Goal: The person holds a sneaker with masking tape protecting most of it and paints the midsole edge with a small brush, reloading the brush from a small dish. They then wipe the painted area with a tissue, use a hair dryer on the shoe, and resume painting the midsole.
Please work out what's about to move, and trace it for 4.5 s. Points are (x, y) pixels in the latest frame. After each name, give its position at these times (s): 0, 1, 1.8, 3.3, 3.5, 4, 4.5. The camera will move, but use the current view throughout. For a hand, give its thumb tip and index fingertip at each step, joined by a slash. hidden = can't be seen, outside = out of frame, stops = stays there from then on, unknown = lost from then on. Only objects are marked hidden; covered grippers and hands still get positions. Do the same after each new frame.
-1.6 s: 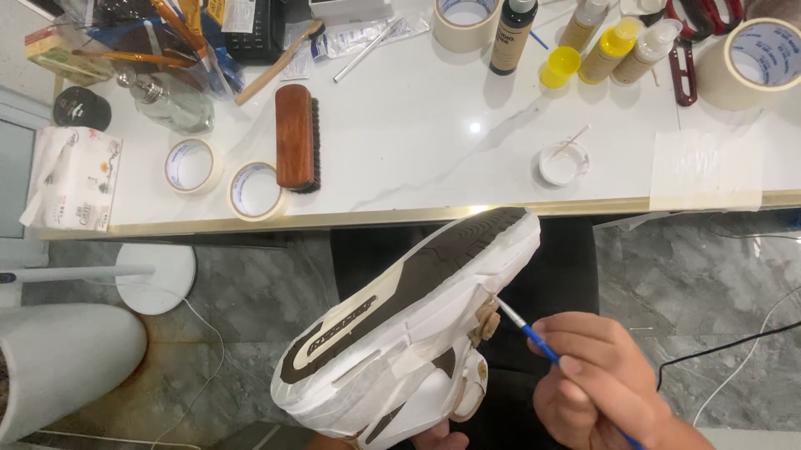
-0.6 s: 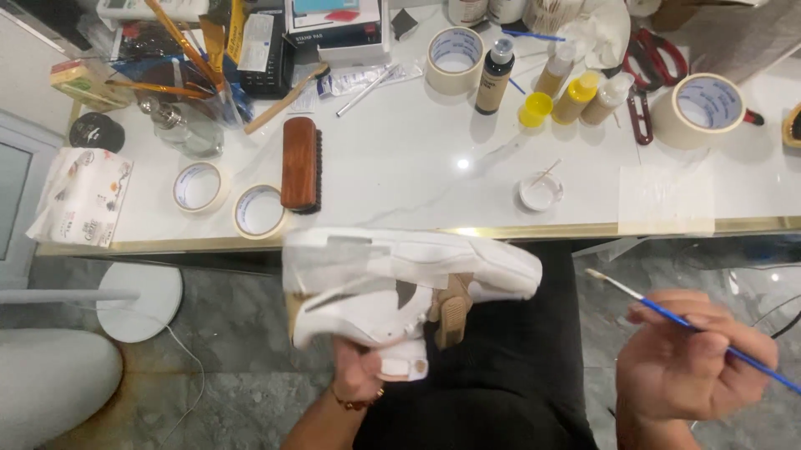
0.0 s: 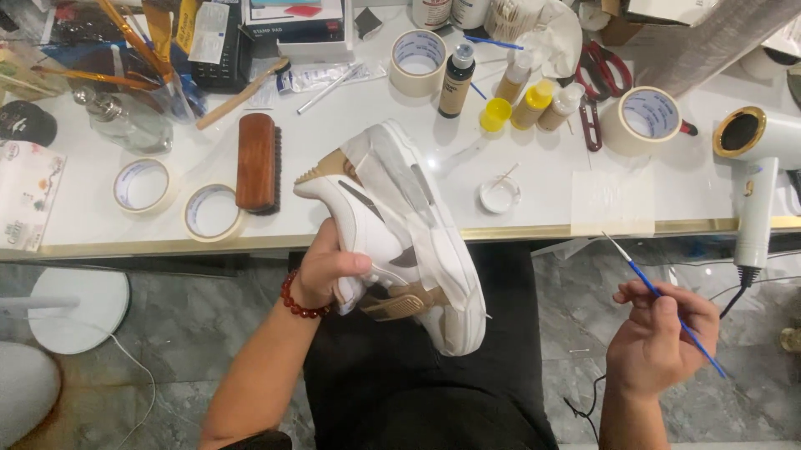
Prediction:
white and tan sneaker with masking tape: (403, 238) (434, 214) (444, 228) (432, 240) (432, 237) (429, 240) (426, 244)
small blue-handled paintbrush: (663, 302) (680, 332) (616, 368) (603, 359) (588, 388) (618, 357) (598, 369)
left hand: (360, 260)/(388, 229) (376, 255)/(421, 225) (375, 271)/(429, 240) (375, 253)/(417, 225) (374, 247)/(423, 208) (376, 243)/(418, 214) (370, 245)/(416, 210)
right hand: (669, 299)/(668, 301) (698, 333)/(715, 315) (622, 370)/(639, 367) (587, 358)/(608, 355) (585, 383)/(602, 375) (593, 364)/(596, 355) (583, 362)/(594, 354)

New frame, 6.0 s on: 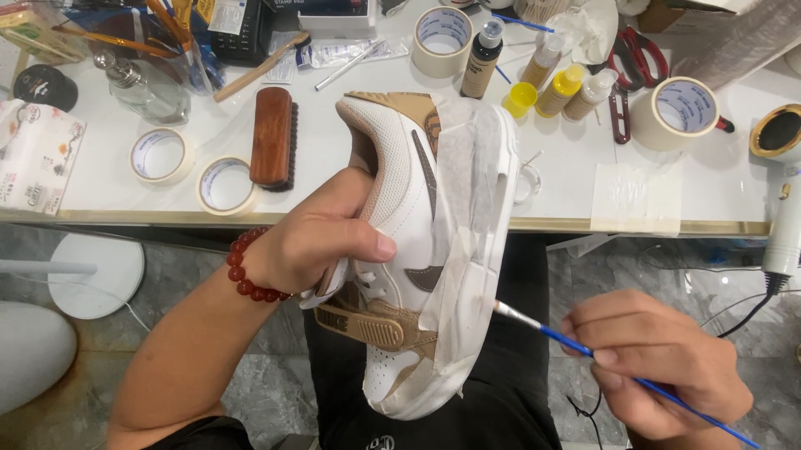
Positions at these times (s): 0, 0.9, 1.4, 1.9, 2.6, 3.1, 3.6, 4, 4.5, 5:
small blue-handled paintbrush: (619, 369) (626, 350) (616, 334) (595, 385) (562, 378) (570, 372) (565, 385) (556, 374) (562, 369) (563, 371)
left hand: (379, 241)/(426, 207) (374, 235)/(415, 206) (376, 217)/(398, 204) (380, 229)/(424, 206) (378, 245)/(404, 256) (379, 244)/(409, 252) (379, 241)/(410, 247) (379, 239)/(419, 239) (379, 241)/(414, 237) (376, 236)/(418, 228)
right hand: (596, 353)/(601, 350) (606, 350)/(611, 345) (616, 336)/(606, 325) (583, 384)/(587, 367) (553, 370)/(565, 357) (550, 364)/(563, 351) (543, 368)/(557, 360) (539, 355)/(554, 349) (539, 352)/(554, 346) (532, 359)/(545, 346)

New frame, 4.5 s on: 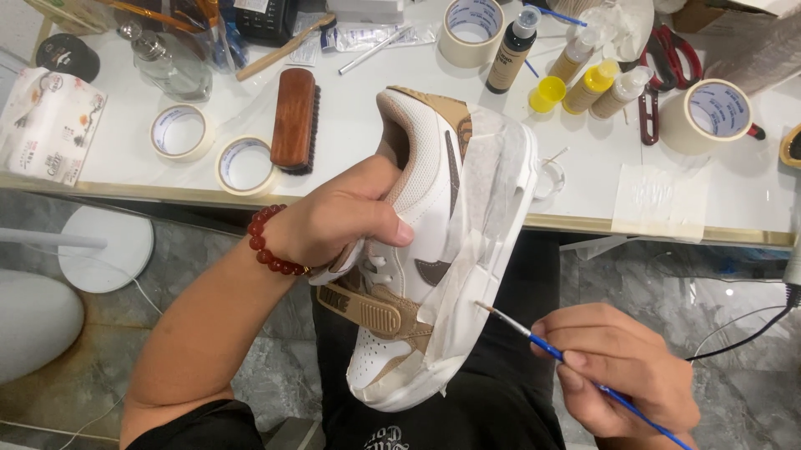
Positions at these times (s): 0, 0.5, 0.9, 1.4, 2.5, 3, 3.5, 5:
white and tan sneaker with masking tape: (443, 246) (438, 244) (434, 241) (438, 239) (431, 234) (428, 235) (373, 229) hidden
small blue-handled paintbrush: (583, 374) (584, 376) (577, 382) (568, 399) (565, 395) (569, 386) (765, 171) hidden
left hand: (397, 232)/(432, 229) (395, 226)/(437, 220) (389, 221)/(430, 202) (392, 218)/(440, 186) (391, 209)/(414, 200) (387, 210)/(412, 193) (338, 236)/(372, 213) unknown
right hand: (559, 355)/(576, 350) (551, 361)/(567, 349) (548, 377)/(565, 370) (540, 383)/(552, 372) (531, 373)/(542, 367) (540, 360)/(550, 360) (740, 164)/(754, 160) (655, 20)/(664, 31)

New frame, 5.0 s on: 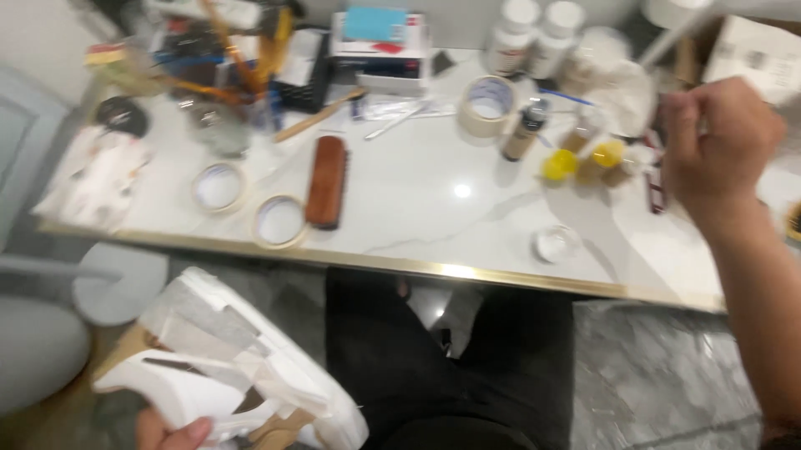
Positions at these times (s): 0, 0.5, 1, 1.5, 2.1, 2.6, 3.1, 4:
white and tan sneaker with masking tape: hidden (226, 415) (197, 382) (195, 343) (304, 291) (327, 282) (325, 277) (336, 273)
white tissue: hidden hidden (126, 172) (280, 121) (439, 268) (488, 289) (537, 316) (491, 291)
right hand: (676, 118)/(684, 128) (242, 85)/(236, 73) (143, 155)/(131, 152) (270, 123)/(282, 98) (444, 320)/(435, 308) (457, 356)/(467, 337) (565, 320)/(556, 305) (468, 341)/(459, 315)

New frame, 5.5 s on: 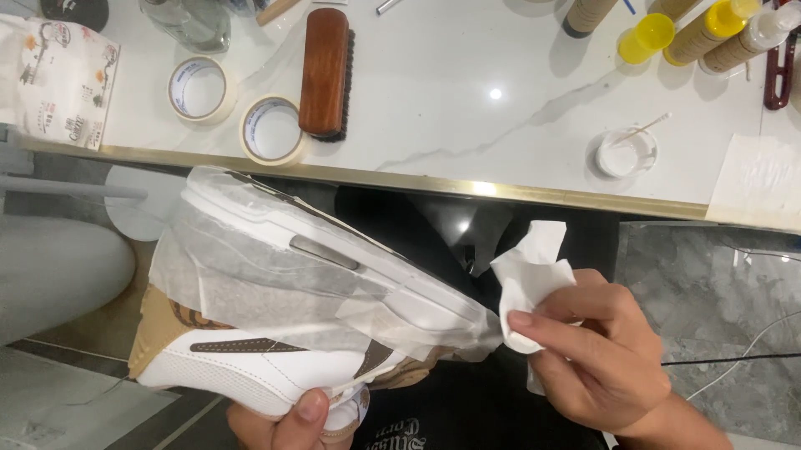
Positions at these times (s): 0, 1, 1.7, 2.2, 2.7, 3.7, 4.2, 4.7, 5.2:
white and tan sneaker with masking tape: (307, 297) (308, 302) (312, 310) (322, 307) (316, 313) (323, 314) (333, 310) (334, 313) (355, 303)
white tissue: (533, 285) (545, 309) (559, 315) (529, 278) (545, 279) (542, 272) (534, 321) (528, 281) (520, 261)
left hand: (319, 405)/(311, 394) (309, 385)/(301, 355) (324, 390)/(300, 374) (371, 390)/(351, 390) (360, 391)/(341, 397) (376, 379)/(358, 390) (363, 386)/(341, 383) (368, 389)/(353, 387) (380, 382)/(362, 365)
right hand: (530, 329)/(525, 312) (518, 366)/(520, 344) (546, 339)/(566, 316) (469, 337)/(474, 333) (508, 326)/(525, 313) (485, 321)/(501, 312) (530, 311)/(554, 294) (501, 320)/(512, 306) (499, 307)/(508, 302)

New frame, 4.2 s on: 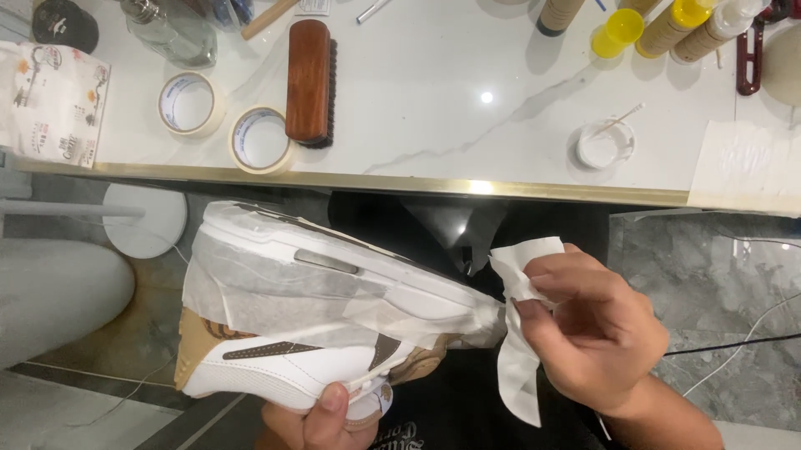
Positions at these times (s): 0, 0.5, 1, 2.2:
white and tan sneaker with masking tape: (325, 310) (326, 312) (346, 302) (364, 277)
white tissue: (521, 312) (513, 273) (504, 253) (531, 267)
left hand: (357, 383)/(334, 380) (362, 386)/(345, 383) (373, 378)/(353, 362) (355, 351)/(356, 329)
right hand: (517, 303)/(539, 285) (489, 312)/(497, 297) (485, 300)/(493, 294) (545, 276)/(558, 262)

